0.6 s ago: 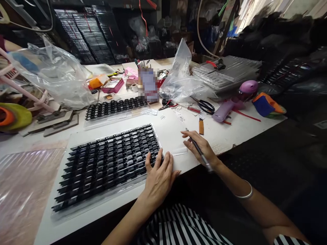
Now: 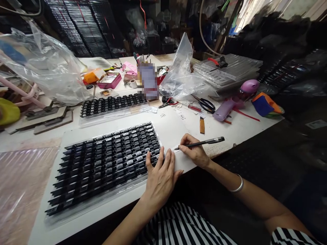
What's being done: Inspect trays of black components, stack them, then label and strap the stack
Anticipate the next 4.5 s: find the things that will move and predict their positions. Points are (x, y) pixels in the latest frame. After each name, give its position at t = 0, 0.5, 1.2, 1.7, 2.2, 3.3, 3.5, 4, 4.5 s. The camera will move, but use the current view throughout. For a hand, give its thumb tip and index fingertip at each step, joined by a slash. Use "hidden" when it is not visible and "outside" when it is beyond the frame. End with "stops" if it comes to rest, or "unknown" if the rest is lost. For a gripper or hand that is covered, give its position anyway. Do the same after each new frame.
black pen: (199, 144) (195, 146) (195, 149) (195, 148) stops
right hand: (179, 146)/(182, 146) (176, 148)/(180, 151) (176, 149)/(180, 153) (176, 149)/(181, 153) (178, 146)/(179, 147) (178, 148)/(183, 152) stops

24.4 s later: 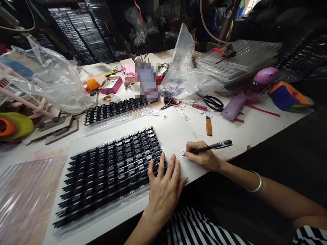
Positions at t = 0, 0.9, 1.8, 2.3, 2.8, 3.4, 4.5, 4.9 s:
black pen: (207, 148) (205, 152) (195, 135) stops
white paper label strip: (181, 154) (181, 154) (181, 154) (181, 154) (181, 154) (181, 154) (209, 150) (209, 150)
black-handled scissors: (211, 101) (211, 101) (211, 101) (211, 101) (218, 99) (217, 148) (263, 198) (256, 191)
left hand: (185, 176)/(181, 161) (185, 176)/(182, 160) (180, 174)/(181, 159) (180, 174)/(181, 160) (183, 174)/(182, 160) (184, 175)/(182, 160) (214, 176)/(212, 159) (214, 175)/(211, 159)
right hand: (186, 154)/(191, 157) (186, 155)/(192, 158) (204, 126)/(206, 130) (220, 105)/(218, 106) (218, 100)/(217, 91) (222, 152)/(213, 139) (263, 197)/(242, 191) (250, 187)/(243, 192)

